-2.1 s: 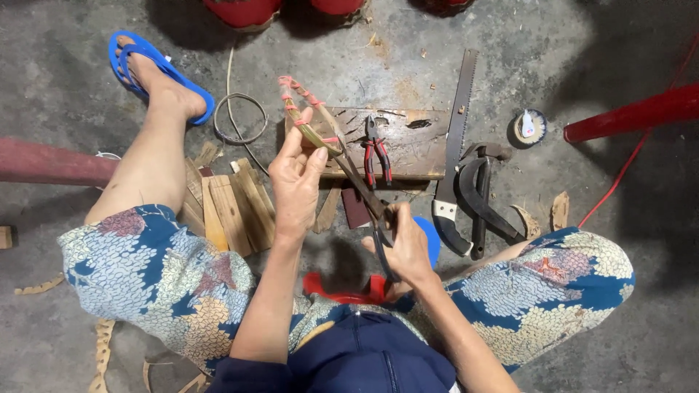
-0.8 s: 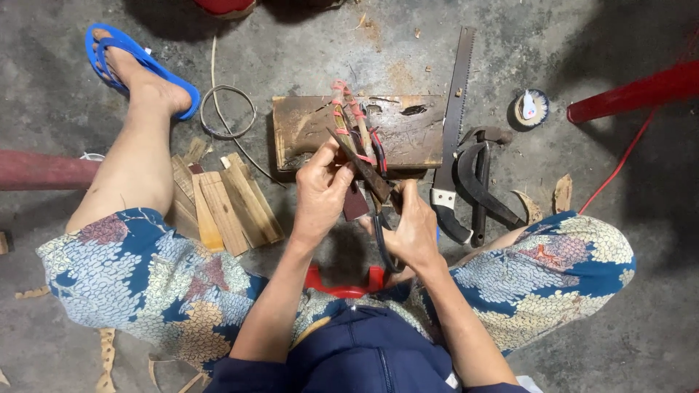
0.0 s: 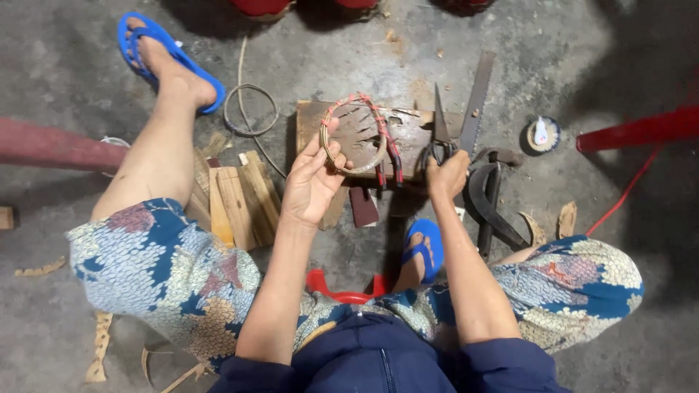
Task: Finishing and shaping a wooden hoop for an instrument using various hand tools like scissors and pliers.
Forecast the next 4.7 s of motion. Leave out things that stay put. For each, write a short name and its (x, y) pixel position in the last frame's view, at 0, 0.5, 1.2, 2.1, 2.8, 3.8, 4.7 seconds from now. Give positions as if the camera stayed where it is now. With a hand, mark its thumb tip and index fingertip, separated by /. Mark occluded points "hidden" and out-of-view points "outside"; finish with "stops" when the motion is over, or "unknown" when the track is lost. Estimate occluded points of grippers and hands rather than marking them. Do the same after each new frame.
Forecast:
bamboo hoop with red ties: (354, 134) (368, 140) (448, 157) (370, 141) (348, 145) (345, 145) (347, 136)
plain bamboo hoop: (250, 110) (250, 110) (251, 117) (351, 145) (344, 148) (345, 139) (345, 139)
long thin bamboo strip: (242, 107) (242, 107) (242, 107) (242, 107) (242, 107) (255, 101) (213, 58)
left hand: (325, 150)/(335, 122) (333, 148)/(343, 126) (255, 146)/(250, 142) (322, 163)/(324, 147) (318, 155)/(314, 146) (268, 168)/(265, 168) (249, 131)/(230, 124)
right hand: (431, 160)/(453, 156) (417, 129)/(414, 119) (478, 157)/(470, 156) (395, 146)/(401, 139) (371, 149)/(377, 137) (364, 150)/(372, 139) (383, 150)/(381, 148)

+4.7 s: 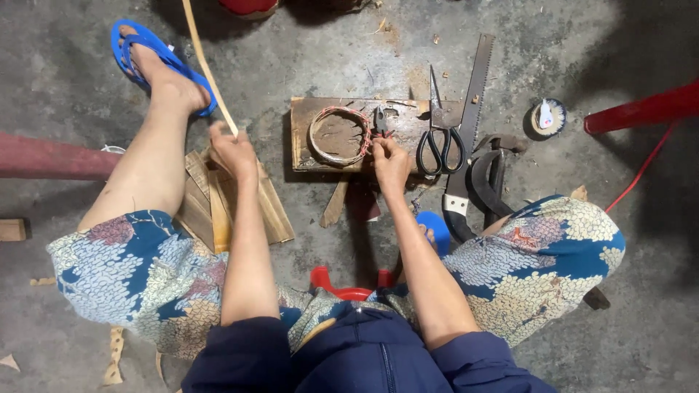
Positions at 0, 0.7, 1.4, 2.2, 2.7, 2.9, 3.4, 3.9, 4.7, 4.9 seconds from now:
bamboo hoop with red ties: (341, 136) (341, 136) (341, 136) (341, 136) (341, 136) (341, 136) (341, 136) (341, 136) (375, 135) (380, 137)
plain bamboo hoop: (337, 139) (337, 139) (337, 139) (337, 139) (337, 139) (337, 139) (337, 139) (337, 139) (375, 126) (381, 128)
large black-handled scissors: (439, 126) (438, 124) (503, 147) (552, 199) (546, 194) stops
red-handled pliers: (381, 129) (381, 129) (381, 129) (381, 129) (381, 142) (387, 141) (535, 154) (528, 188) (528, 194) (528, 194)
long thin bamboo strip: (202, 60) (231, 82) stops
left hand: (244, 131)/(224, 124) (314, 139)/(300, 129) (386, 166)/(391, 157) (374, 175)/(363, 162) (372, 177)/(373, 168) (383, 183)/(383, 173) (303, 129)/(301, 118) (283, 150)/(279, 145) (356, 138)/(347, 119) (356, 123)/(358, 107)
right hand: (377, 144)/(375, 141) (431, 158)/(454, 137) (489, 173)/(505, 174) (536, 203)/(556, 205) (376, 162)/(396, 143) (370, 161)/(394, 145) (519, 165)/(536, 161) (520, 194)/(536, 196) (410, 120)/(396, 132) (423, 115)/(408, 122)

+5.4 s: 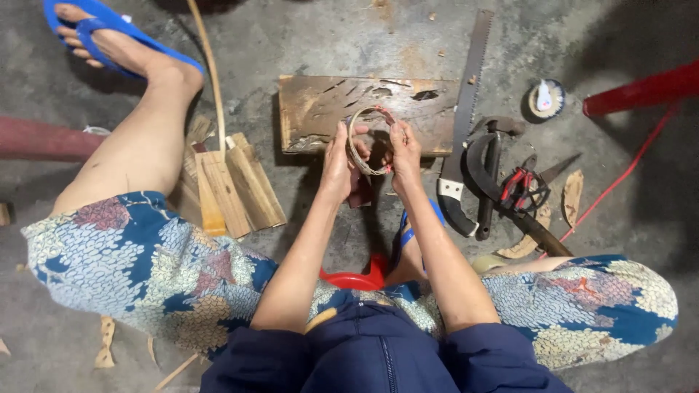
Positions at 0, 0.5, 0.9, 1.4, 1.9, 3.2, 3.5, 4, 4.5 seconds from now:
bamboo hoop with red ties: (374, 141) (338, 210) (341, 205) (343, 207) (349, 212) stops
plain bamboo hoop: (371, 142) (336, 214) (336, 210) (339, 210) stops
pale wooden slat: (225, 194) (225, 194) (233, 178) (218, 145) (349, 124) (321, 134) stops
perforated rawhide scrap strip: (107, 331) (107, 331) (107, 331) (107, 331) (107, 331) (107, 331) (107, 331) (99, 312) (105, 306)
thin curled rawhide scrap: (151, 347) (151, 347) (151, 347) (151, 347) (151, 347) (151, 347) (151, 347) (189, 347) (185, 349)
left hand: (337, 122)/(362, 127) (241, 181)/(203, 192) (251, 189)/(229, 188) (234, 156)/(219, 151) (347, 131)/(335, 119) (165, 247)/(166, 239) (224, 236)/(215, 229) (209, 278)/(191, 285) (187, 300)/(183, 302)
right hand: (396, 124)/(392, 121) (334, 195)/(335, 193) (327, 192)/(335, 183) (343, 182)/(348, 183) (484, 136)/(478, 143) (498, 45)/(494, 28) (475, 52)/(472, 33) (486, 56)/(481, 39) (491, 60)/(490, 42)

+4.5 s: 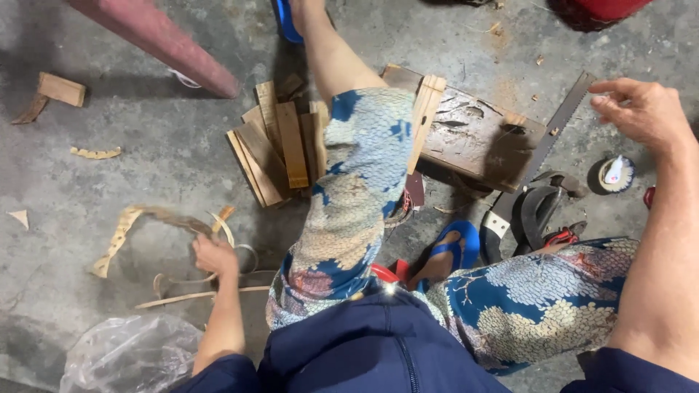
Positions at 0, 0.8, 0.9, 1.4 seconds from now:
brown wooden slat: (263, 157) (254, 145) (259, 136) (189, 125)
perforated rawhide scrap strip: (142, 211) (174, 130) stops
thin curled rawhide scrap: (205, 279) (226, 258) (226, 258) hidden
left hand: (214, 237)/(210, 236) (274, 162)/(250, 156) (270, 161)/(255, 151) (158, 126)/(160, 117)
right hand: (598, 104)/(600, 90) (587, 114)/(587, 99) (582, 117)/(583, 100) (555, 149)/(551, 131)

